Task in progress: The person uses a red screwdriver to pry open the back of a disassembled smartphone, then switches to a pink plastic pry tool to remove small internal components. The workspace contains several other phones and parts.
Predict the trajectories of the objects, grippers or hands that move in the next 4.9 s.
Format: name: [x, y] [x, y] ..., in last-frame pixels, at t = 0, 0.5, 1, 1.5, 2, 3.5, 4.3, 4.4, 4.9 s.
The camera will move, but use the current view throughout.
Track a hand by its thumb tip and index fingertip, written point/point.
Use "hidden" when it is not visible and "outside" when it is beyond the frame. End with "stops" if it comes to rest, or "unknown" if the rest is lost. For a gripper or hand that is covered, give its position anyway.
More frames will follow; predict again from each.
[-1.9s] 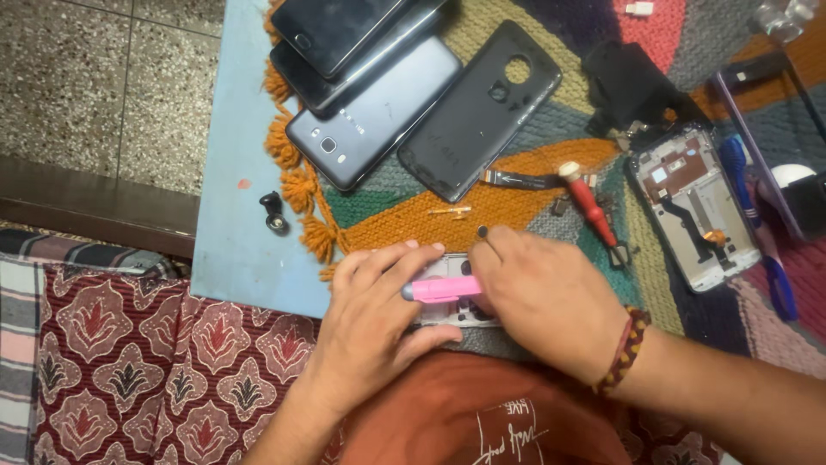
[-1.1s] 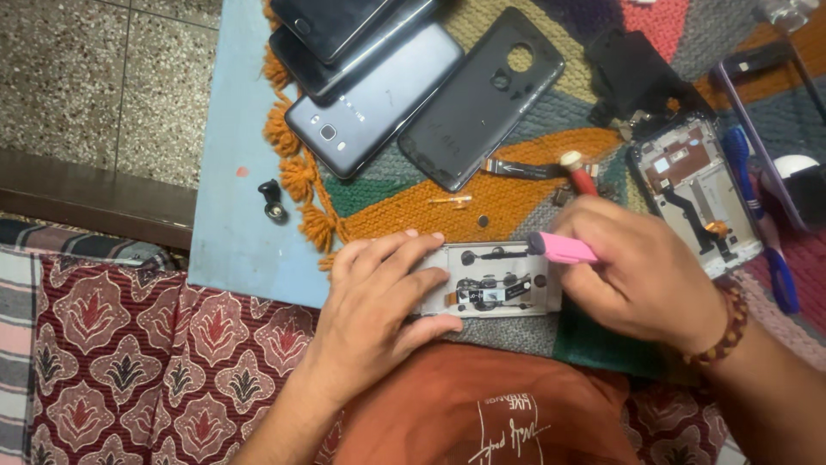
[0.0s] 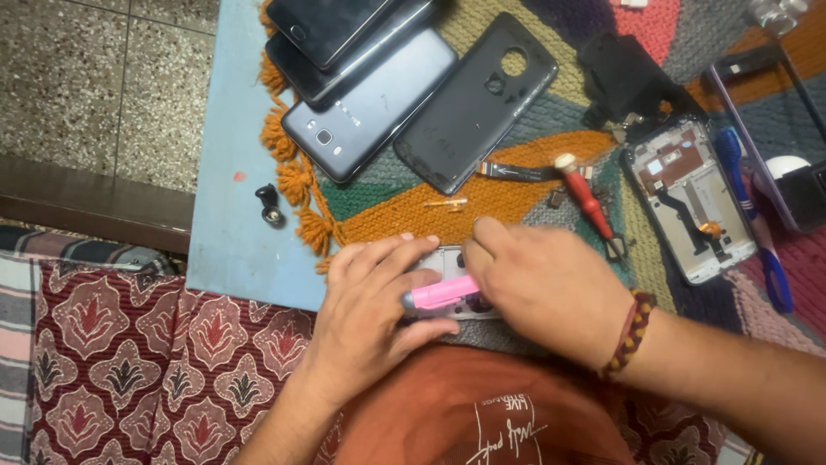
pink utility knife: [445, 293] [481, 281] [511, 273] [559, 270] [485, 306] [493, 289] [485, 311] [480, 304] [500, 296]
right hand: [490, 280]/[491, 270] [502, 283]/[496, 249] [525, 274]/[517, 243] [557, 270]/[544, 251] [513, 278]/[483, 260] [514, 261]/[503, 248] [511, 278]/[488, 256] [512, 279]/[489, 255] [524, 272]/[503, 253]

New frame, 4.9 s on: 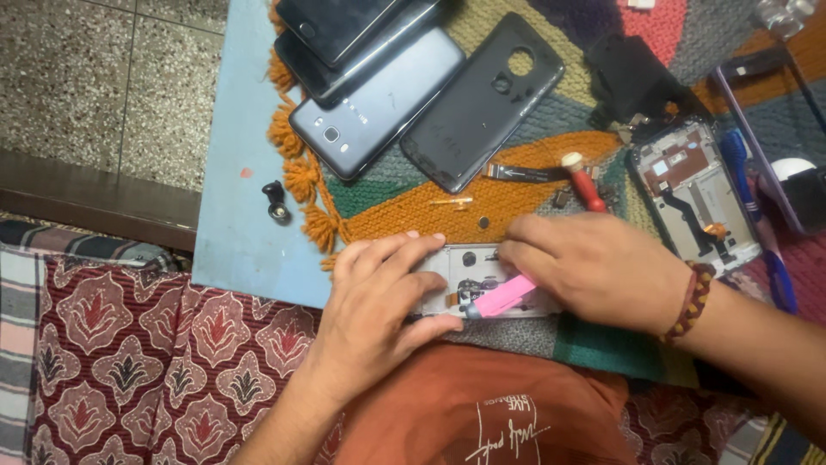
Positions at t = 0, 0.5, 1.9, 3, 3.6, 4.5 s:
pink utility knife: [503, 296] [593, 276] [716, 381] [567, 354] [562, 351] [579, 359]
right hand: [528, 272]/[507, 253] [568, 266]/[557, 248] [694, 355]/[632, 322] [542, 341]/[540, 327] [539, 341]/[534, 323] [545, 343]/[548, 332]

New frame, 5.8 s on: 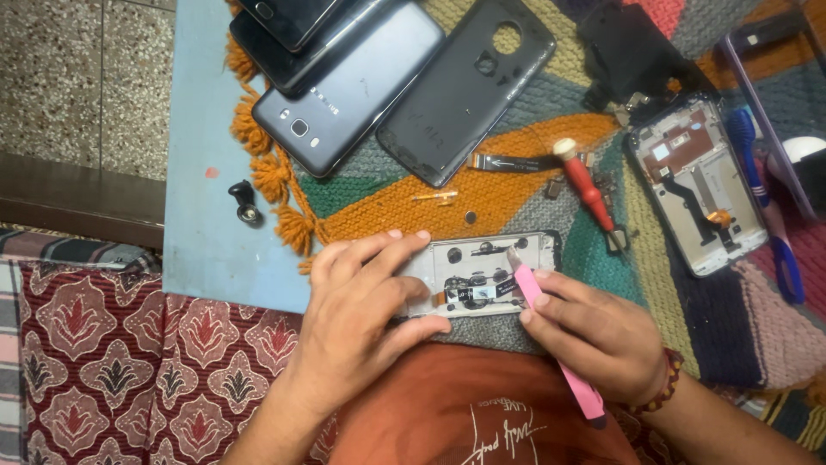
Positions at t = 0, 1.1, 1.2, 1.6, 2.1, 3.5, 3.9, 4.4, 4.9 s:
pink utility knife: [559, 340] [578, 353] [578, 352] [570, 349] [568, 344] [633, 372] [632, 356] [662, 312] [629, 300]
left hand: [444, 329]/[420, 293] [445, 331]/[419, 295] [445, 331]/[419, 294] [446, 332]/[420, 294] [445, 331]/[419, 292] [502, 349]/[497, 330] [511, 354]/[490, 337] [472, 326]/[455, 317] [452, 310]/[443, 278]
right hand: [535, 330]/[528, 312] [535, 330]/[542, 323] [533, 329]/[540, 320] [536, 327]/[536, 315] [545, 331]/[538, 315] [565, 368]/[585, 351] [583, 363]/[593, 343] [625, 297]/[627, 297] [581, 272]/[597, 271]

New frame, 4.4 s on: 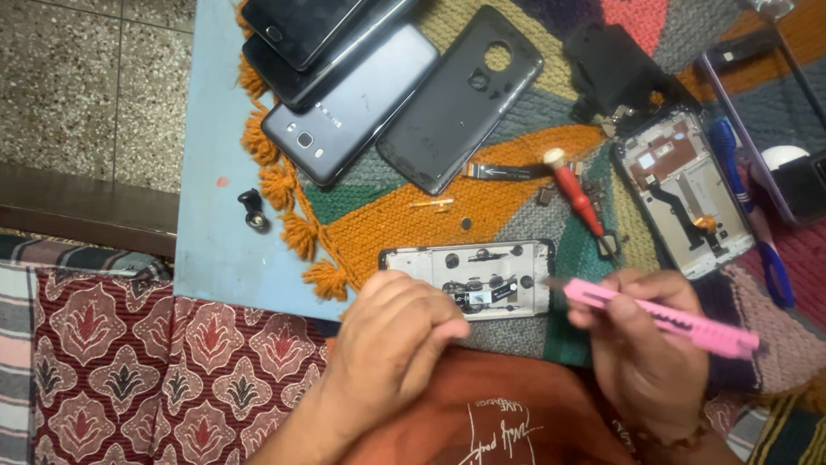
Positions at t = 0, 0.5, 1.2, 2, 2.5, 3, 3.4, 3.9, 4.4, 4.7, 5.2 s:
pink utility knife: [656, 316] [624, 305] [621, 295] [635, 290] [647, 296] [655, 295] [649, 318] [626, 302] [624, 300] [623, 297] [622, 294]
white phone chassis with black round spots: [467, 280] [467, 280] [466, 281] [484, 284] [489, 286] [496, 289] [496, 287] [473, 286] [482, 290] [489, 290] [463, 283]
left hand: [469, 328]/[453, 319] [450, 313]/[440, 282] [448, 329]/[432, 270] [486, 280]/[507, 262] [497, 271]/[494, 269] [508, 265]/[504, 260] [498, 264]/[492, 258] [482, 268]/[496, 251] [490, 270]/[489, 265] [497, 268]/[494, 260] [474, 269]/[476, 247]
right hand: [620, 302]/[622, 302] [577, 278]/[593, 277] [571, 269]/[578, 272] [598, 261]/[599, 261] [614, 261]/[612, 260] [633, 268]/[624, 271] [622, 286]/[594, 317] [592, 272]/[563, 306] [589, 270]/[556, 299] [586, 270]/[540, 282] [582, 268]/[531, 274]

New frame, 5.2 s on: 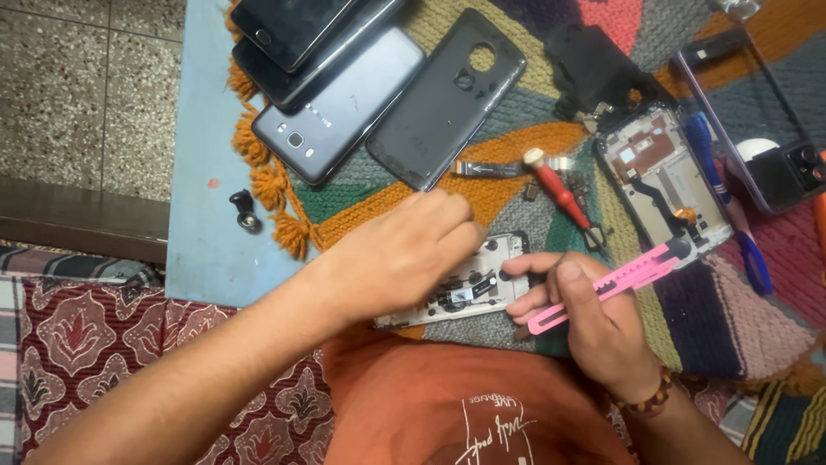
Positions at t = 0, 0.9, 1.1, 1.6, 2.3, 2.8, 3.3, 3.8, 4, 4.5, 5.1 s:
white phone chassis with black round spots: [456, 282] [467, 284] [478, 285] [464, 285] [454, 282] [454, 282] [454, 282] [466, 284] [459, 283] [461, 284] [468, 285]
left hand: [465, 265]/[467, 243] [470, 269]/[482, 256] [472, 271]/[465, 269] [470, 267]/[468, 261] [460, 254]/[463, 237] [463, 264]/[473, 250] [465, 264]/[474, 246] [468, 267]/[465, 251] [469, 268]/[478, 251] [461, 262]/[490, 250] [466, 267]/[466, 268]

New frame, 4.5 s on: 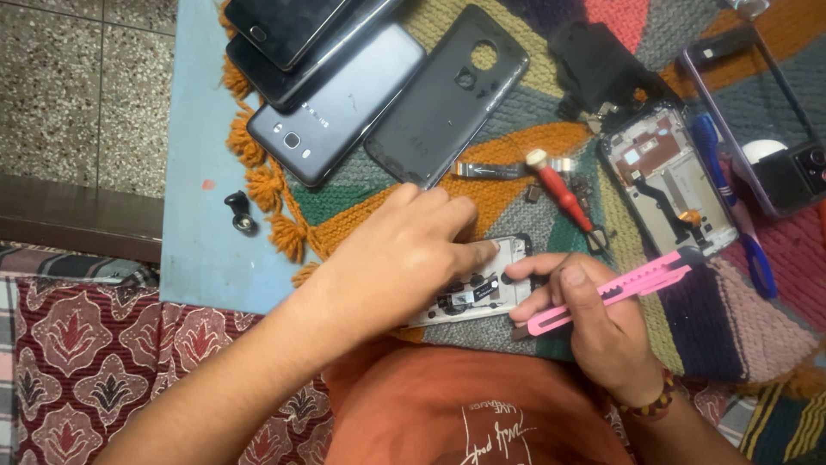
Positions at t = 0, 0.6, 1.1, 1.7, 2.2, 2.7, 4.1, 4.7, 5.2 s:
pink utility knife: [610, 293] [611, 293] [612, 291] [612, 291] [613, 290] [611, 291] [627, 294] [647, 301] [639, 300]
white phone chassis with black round spots: [461, 285] [468, 286] [479, 291] [459, 284] [480, 290] [483, 292] [450, 286] stops
left hand: [462, 265]/[491, 253] [466, 269]/[466, 270] [484, 269]/[476, 261] [463, 268]/[470, 251] [478, 277]/[473, 271] [487, 270]/[477, 259] [379, 280]/[381, 271] [250, 394]/[243, 410] [267, 437]/[242, 441]
right hand: [574, 267]/[524, 272] [572, 267]/[523, 273] [575, 264]/[525, 273] [574, 263]/[524, 273] [575, 263]/[524, 271] [574, 263]/[522, 272] [605, 266]/[575, 301] [678, 276]/[611, 296] [649, 266]/[598, 298]

